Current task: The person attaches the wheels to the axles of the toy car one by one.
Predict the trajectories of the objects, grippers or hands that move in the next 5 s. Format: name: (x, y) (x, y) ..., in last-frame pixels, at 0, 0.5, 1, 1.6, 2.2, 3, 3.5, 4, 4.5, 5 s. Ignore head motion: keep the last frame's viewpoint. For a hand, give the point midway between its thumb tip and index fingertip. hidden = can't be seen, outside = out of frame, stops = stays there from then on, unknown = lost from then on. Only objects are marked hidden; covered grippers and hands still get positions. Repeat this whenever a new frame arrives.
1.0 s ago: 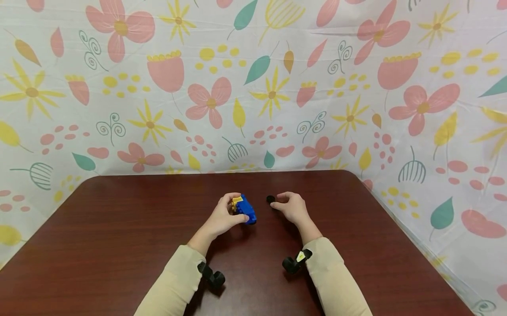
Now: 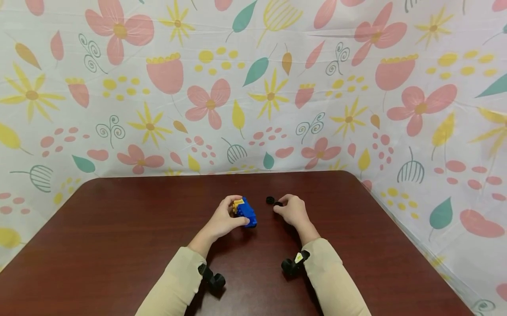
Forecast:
black toy wheel pair: (279, 204) (275, 199) (268, 197) (255, 200) (250, 203) stops
right hand: (285, 204) (281, 199) (271, 198) (262, 201) (258, 204) (258, 197) stops

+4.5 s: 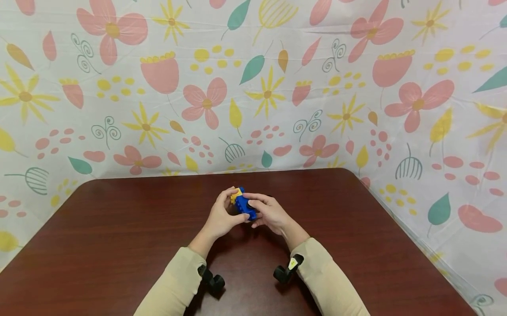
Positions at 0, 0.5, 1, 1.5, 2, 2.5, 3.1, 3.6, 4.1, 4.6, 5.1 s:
blue and yellow toy car body: (243, 203) (242, 202) (241, 203) (238, 206) (238, 210) (239, 214) (239, 215) (238, 215) (239, 215) stops
black toy wheel pair: (251, 206) (250, 206) (248, 208) (245, 212) (243, 215) (243, 216) (243, 218) (242, 219) (242, 218) (242, 219) (247, 221)
black toy wheel pair: (268, 200) (268, 200) (268, 200) (268, 200) (268, 200) (268, 200) (270, 203) (273, 201) (270, 201) (256, 200) (249, 205)
left hand: (251, 202) (250, 201) (247, 197) (244, 193) (243, 197) (244, 200) (244, 201) (244, 201) (244, 201) (244, 201) (249, 202)
right hand: (254, 198) (253, 196) (255, 197) (254, 201) (272, 191) (270, 195) (275, 201) (281, 194) (272, 196) (263, 196) (255, 202)

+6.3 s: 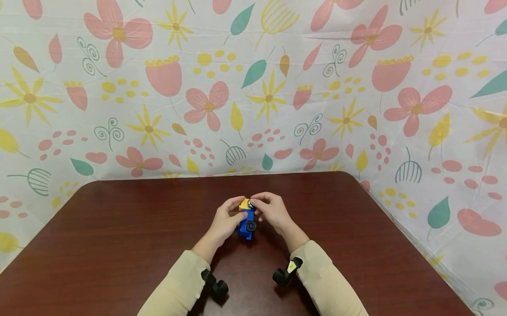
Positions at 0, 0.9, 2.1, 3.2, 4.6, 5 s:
black toy wheel pair: (251, 226) (251, 226) (250, 224) (252, 224) (253, 221) (249, 216)
black toy wheel pair: (251, 205) (253, 206) (251, 203) (253, 202) (252, 199) (246, 196)

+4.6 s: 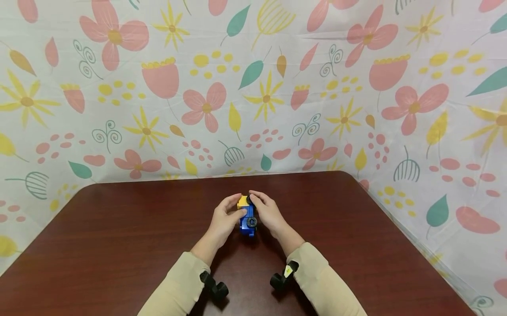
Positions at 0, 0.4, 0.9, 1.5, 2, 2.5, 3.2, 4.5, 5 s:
blue and yellow toy car body: (247, 215) (242, 212) (237, 209) (237, 208) (239, 206) (242, 203) (242, 197) (247, 200) (247, 205)
black toy wheel pair: (252, 222) (247, 217) (244, 212) (243, 208) (247, 203) (250, 210) hidden (258, 208) (257, 213)
black toy wheel pair: (250, 200) (244, 197) (237, 195) (236, 194) (238, 195) (239, 195) hidden (236, 209) (236, 214)
left hand: (251, 202) (247, 199) (240, 198) (240, 197) (236, 196) (242, 197) (242, 197) (241, 202) (241, 204)
right hand: (258, 193) (253, 198) (249, 203) (247, 204) (251, 201) (256, 195) (254, 195) (267, 195) (267, 201)

